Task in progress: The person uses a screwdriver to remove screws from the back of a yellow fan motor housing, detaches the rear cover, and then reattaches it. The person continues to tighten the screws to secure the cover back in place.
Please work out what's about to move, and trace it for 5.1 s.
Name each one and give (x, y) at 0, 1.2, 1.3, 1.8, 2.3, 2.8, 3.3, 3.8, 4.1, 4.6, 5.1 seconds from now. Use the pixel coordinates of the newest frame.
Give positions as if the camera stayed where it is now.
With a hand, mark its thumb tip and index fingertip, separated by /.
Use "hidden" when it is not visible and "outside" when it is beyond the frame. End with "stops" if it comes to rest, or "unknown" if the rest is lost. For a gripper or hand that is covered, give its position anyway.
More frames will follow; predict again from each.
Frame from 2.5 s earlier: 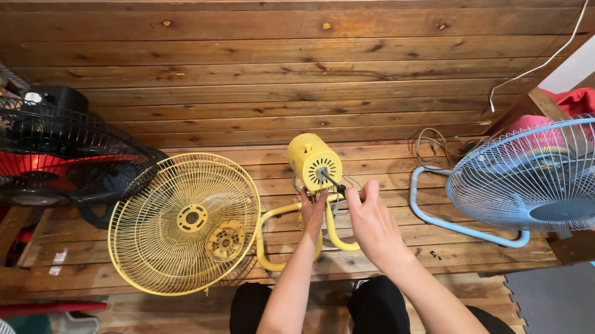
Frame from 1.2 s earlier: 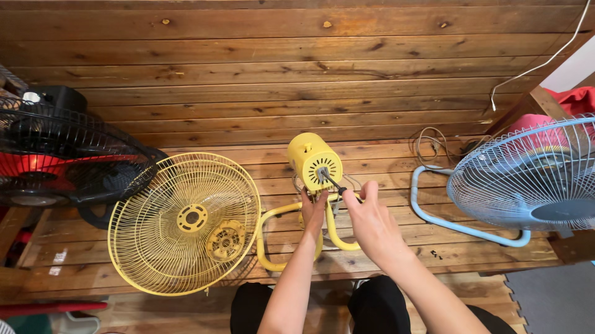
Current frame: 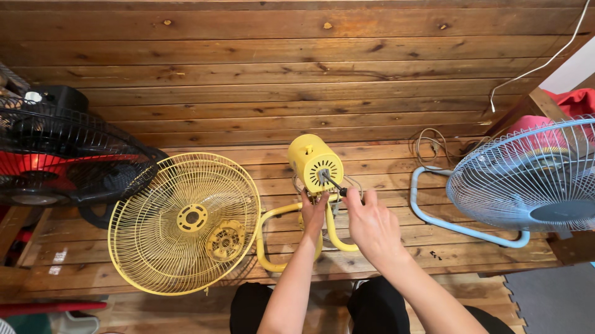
black-handled screwdriver: (341, 190) (341, 194) (341, 195) (341, 197) (354, 212) (363, 256) (367, 272) (353, 272) (351, 270) (358, 279) (355, 284)
yellow fan motor on stand: (314, 166) (316, 166) (316, 167) (317, 167) (319, 174) (326, 192) (331, 207) (326, 203) (326, 202) (331, 203) (333, 207)
left hand: (328, 193)/(311, 183) (328, 193)/(312, 184) (328, 193)/(311, 184) (328, 194)/(311, 185) (333, 205)/(315, 191) (340, 229)/(319, 202) (338, 222)/(330, 209) (315, 208)/(323, 204) (324, 211)/(327, 208) (302, 192)/(295, 184) (348, 198)/(330, 171)
right hand: (346, 204)/(354, 197) (343, 206)/(358, 211) (343, 206)/(359, 213) (347, 213)/(357, 208) (360, 223)/(372, 222) (364, 271)/(372, 257) (369, 287)/(375, 275) (353, 282)/(361, 277) (352, 276)/(352, 277) (364, 281)/(361, 287) (360, 285)/(356, 292)

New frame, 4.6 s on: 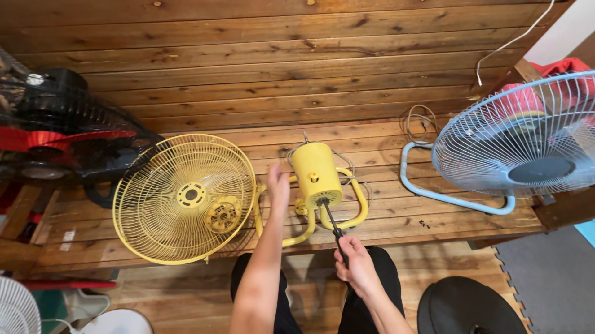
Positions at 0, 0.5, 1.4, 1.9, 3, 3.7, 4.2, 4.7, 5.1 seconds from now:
black-handled screwdriver: (337, 234) (334, 239) (396, 218) (387, 205) (386, 198) stops
yellow fan motor on stand: (316, 175) (319, 179) (312, 188) (313, 200) (305, 179) (298, 174) (304, 187) (311, 171) (311, 166)
small yellow rear switch cover: (300, 206) (300, 206) (300, 206) hidden hidden (302, 220) (324, 225) (333, 226) (321, 230)
left hand: (288, 165)/(282, 159) (330, 167)/(313, 144) (282, 162)/(288, 161) (287, 192)/(295, 190) (307, 188)/(310, 185) (307, 185)/(307, 181) (307, 187)/(306, 181) (301, 194)/(299, 186) (306, 193)/(304, 182)
right hand: (345, 239)/(343, 245) (342, 243)/(338, 249) (391, 222)/(402, 220) (384, 221)/(398, 204) (306, 238)/(305, 220) (316, 251)/(320, 249) (345, 255)/(343, 247) (360, 244)/(358, 240) (350, 235)/(343, 232)

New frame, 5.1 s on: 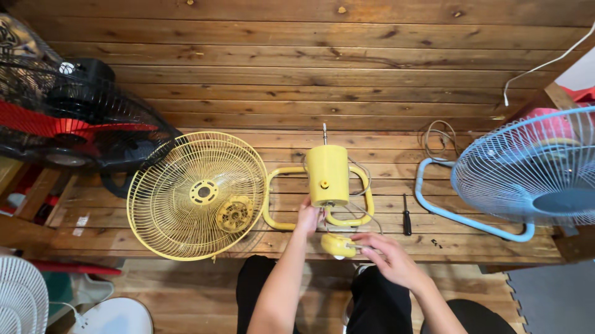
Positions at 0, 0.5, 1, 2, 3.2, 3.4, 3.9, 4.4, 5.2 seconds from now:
yellow fan motor on stand: (328, 175) (328, 173) (328, 173) (328, 173) (328, 173) (328, 173) (331, 173) (352, 181) (355, 182)
small yellow rear switch cover: (338, 246) (339, 235) (340, 226) (330, 217) (325, 201) (323, 199) (337, 198) (376, 202) (377, 203)
left hand: (321, 201)/(320, 190) (305, 206)/(306, 202) (339, 217)/(333, 215) (323, 229)/(317, 211) (324, 214)/(317, 195) (318, 214)/(313, 196) (324, 154)/(315, 152) (341, 164)/(323, 166) (345, 163)/(327, 167)
right hand: (363, 251)/(356, 246) (363, 235)/(359, 227) (360, 219)/(359, 212) (341, 224)/(340, 211) (328, 224)/(340, 200) (320, 213)/(336, 194) (332, 212)/(348, 194) (367, 215)/(386, 197) (368, 216)/(387, 200)

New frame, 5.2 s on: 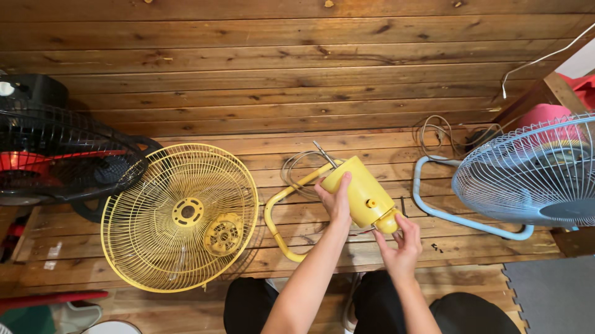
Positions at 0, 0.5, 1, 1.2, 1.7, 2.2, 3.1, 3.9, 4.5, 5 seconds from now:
yellow fan motor on stand: (358, 192) (358, 189) (356, 190) (356, 188) (350, 189) (344, 185) (366, 156) (336, 151) (345, 147) (345, 147)
left hand: (347, 174)/(325, 176) (345, 170)/(324, 173) (344, 170)/(322, 172) (336, 173)/(311, 175) (318, 210)/(315, 205) (313, 174)/(338, 179) (318, 187)/(338, 186) (329, 193)/(331, 188) (323, 207)/(322, 203) (213, 241)/(206, 238)
right hand: (376, 231)/(397, 214) (372, 228)/(391, 210) (367, 228)/(385, 209) (372, 234)/(390, 213) (353, 201)/(372, 165) (348, 206)/(369, 154) (371, 157)/(349, 148) (339, 157)/(321, 154) (389, 174)/(388, 147) (365, 236)/(367, 225)

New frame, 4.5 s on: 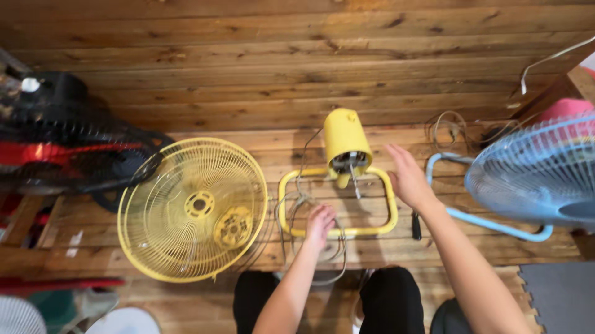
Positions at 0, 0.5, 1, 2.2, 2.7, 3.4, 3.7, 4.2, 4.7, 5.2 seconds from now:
round yellow vented motor cover: (233, 227) (233, 227) (230, 232) (359, 208) (354, 190) (349, 172) (348, 171) (347, 170) stops
left hand: (327, 209)/(326, 205) (218, 241)/(210, 239) (228, 242)/(216, 242) (341, 211)/(333, 194) (336, 195)/(328, 180) (332, 178)/(324, 166) (332, 178)/(324, 166) (333, 180)/(329, 178) (332, 186)/(325, 179) (331, 184)/(325, 174)
right hand: (390, 175)/(389, 149) (368, 238)/(371, 227) (348, 247)/(348, 238) (364, 221)/(361, 217) (361, 201)/(359, 193) (356, 182)/(370, 168) (356, 181)/(361, 172) (356, 179)/(357, 175) (353, 180)/(355, 176) (353, 185)/(355, 177)

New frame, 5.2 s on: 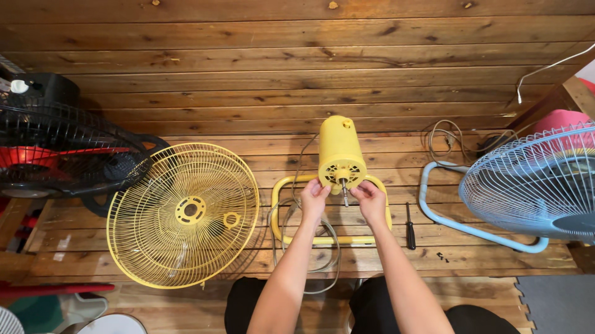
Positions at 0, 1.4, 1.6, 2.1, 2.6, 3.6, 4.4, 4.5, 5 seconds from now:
left hand: (330, 187)/(323, 177) (337, 180)/(328, 177) (336, 183)/(311, 146) (354, 173)/(353, 136) (356, 172)/(352, 137) (307, 192)/(302, 188) (305, 252)/(309, 244) (305, 253)/(308, 245) (303, 259)/(300, 245)
right hand: (352, 189)/(354, 182) (351, 183)/(357, 177) (352, 183)/(357, 176) (350, 187)/(359, 176) (350, 187)/(347, 188) (375, 201)/(357, 202) (357, 249)/(353, 244) stops

